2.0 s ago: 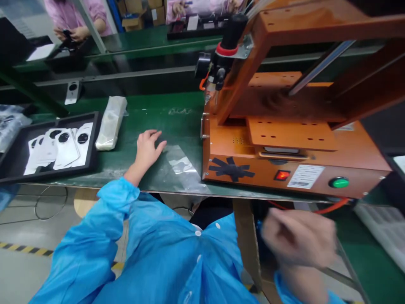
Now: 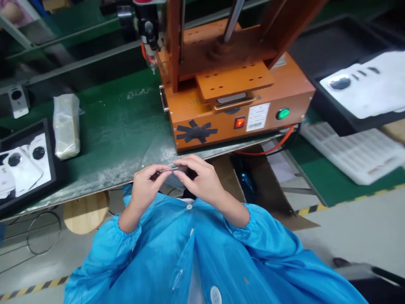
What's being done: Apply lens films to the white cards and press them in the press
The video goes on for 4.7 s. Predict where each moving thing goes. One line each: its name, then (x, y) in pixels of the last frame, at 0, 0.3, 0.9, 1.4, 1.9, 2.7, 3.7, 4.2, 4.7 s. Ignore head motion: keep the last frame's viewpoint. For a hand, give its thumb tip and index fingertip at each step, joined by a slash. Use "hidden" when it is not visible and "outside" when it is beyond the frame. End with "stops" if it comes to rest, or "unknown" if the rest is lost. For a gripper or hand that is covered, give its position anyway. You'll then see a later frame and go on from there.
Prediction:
clear film sheet: (172, 169) (197, 173) (224, 171) (235, 161) (217, 168) (197, 166) (180, 176) (242, 176) hidden
left hand: (202, 169)/(204, 168) (220, 171)/(220, 169) (239, 172)/(235, 173) (249, 170)/(245, 158) (235, 168)/(231, 169) (224, 165)/(216, 151) (213, 165)/(210, 170) (260, 171)/(255, 177) (279, 170)/(274, 166)
right hand: (208, 168)/(204, 162) (229, 171)/(225, 173) (247, 173)/(242, 169) (256, 169)/(254, 164) (242, 170)/(238, 167) (228, 165)/(228, 152) (218, 165)/(212, 165) (292, 199)/(289, 197) (309, 202)/(302, 203)

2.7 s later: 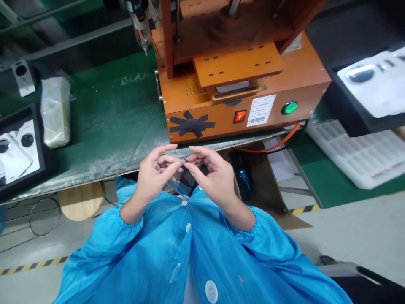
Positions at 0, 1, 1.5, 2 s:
clear film sheet: (181, 162) (168, 171) (227, 173) hidden
left hand: (215, 161)/(208, 145) (203, 160)/(200, 165) (256, 167)/(250, 173) (276, 166)/(272, 162)
right hand: (219, 161)/(219, 147) (208, 160)/(201, 161) (284, 198)/(281, 196) (302, 200)/(296, 201)

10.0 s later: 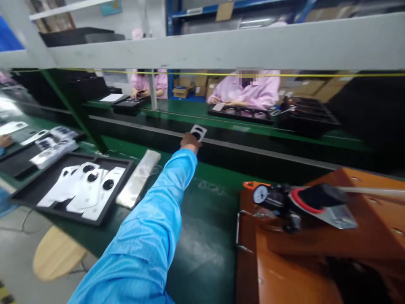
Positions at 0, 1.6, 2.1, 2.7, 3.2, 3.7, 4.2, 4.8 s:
white card with black lens: (197, 134) (23, 177) (170, 239) (166, 257) (168, 255) (173, 252) (178, 254) (179, 253)
clear lens film: hidden hidden hidden hidden (182, 241) (190, 227) (185, 235) (186, 234)
left hand: (235, 139)/(226, 134) (102, 172)/(79, 175) (219, 259)/(207, 225) (202, 259)/(198, 259) (198, 248)/(195, 250) (195, 283)/(201, 257) (200, 287)/(201, 260) (201, 286)/(201, 260)

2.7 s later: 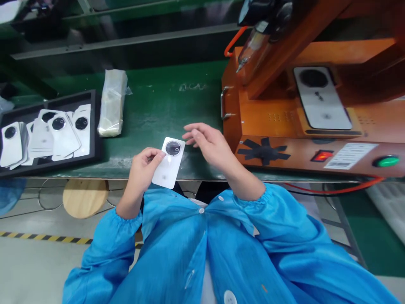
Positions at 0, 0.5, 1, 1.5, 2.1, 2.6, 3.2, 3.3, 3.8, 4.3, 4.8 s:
white card with black lens: (169, 162) (170, 161) (177, 164) (181, 163) (182, 162) (181, 162) (180, 160) (178, 160) (216, 179) outside (345, 65)
white card with black lens: (321, 98) (321, 98) (321, 98) (321, 98) (321, 98) (321, 98) (321, 98) (321, 98) (321, 98) (295, 80) (267, 134)
clear lens film: hidden (178, 147) (182, 140) (182, 150) (182, 150) (182, 150) (179, 147) (178, 148) hidden hidden hidden
left hand: (199, 151)/(198, 155) (194, 146)/(193, 152) (202, 172)/(201, 158) (207, 173)/(201, 159) (207, 172)/(202, 159) (206, 172)/(201, 159) (206, 172)/(200, 158) (206, 172)/(200, 158) (247, 140)/(257, 133) (363, 74)/(380, 62) (262, 145)/(312, 133)
right hand: (220, 131)/(213, 133) (206, 143)/(211, 150) (217, 136)/(220, 143) (209, 145)/(214, 150) (209, 144)/(212, 147) (210, 144)/(213, 147) (212, 143)/(213, 138) (215, 143)/(215, 142) (257, 198)/(243, 185) outside (395, 101)/(364, 84)

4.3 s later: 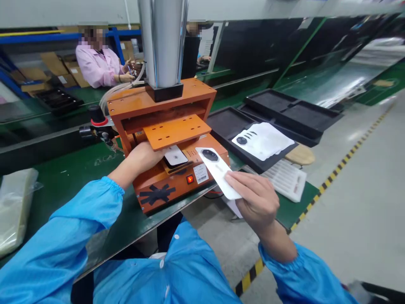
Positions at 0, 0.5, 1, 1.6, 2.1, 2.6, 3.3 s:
white card with black lens: (220, 172) (182, 149) (174, 154) (178, 155) (175, 153) stops
white card with black lens: (174, 155) (148, 209) (137, 240) (135, 243) (150, 238) (260, 136) (262, 143)
left hand: (202, 144)/(207, 136) (163, 209)/(173, 197) (155, 235)/(159, 222) (154, 238)/(158, 225) (167, 232)/(176, 220) (176, 212)/(180, 201) (167, 208)/(164, 199)
right hand: (266, 182)/(252, 174) (219, 152)/(206, 147) (206, 156)/(204, 146) (197, 147)/(198, 143) (210, 164)/(208, 162) (305, 141)/(301, 147) (249, 164)/(255, 152)

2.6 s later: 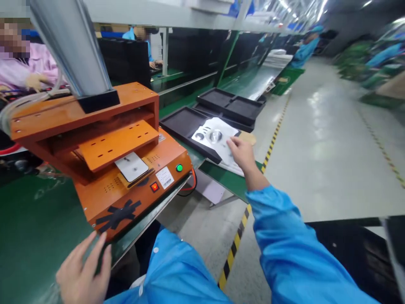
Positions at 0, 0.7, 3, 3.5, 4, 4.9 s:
left hand: (142, 245)/(140, 233) (131, 243)/(126, 232) outside unknown
right hand: (253, 137)/(252, 142) (213, 166)/(218, 153) (144, 287)/(139, 285) outside outside (101, 300)/(87, 292)

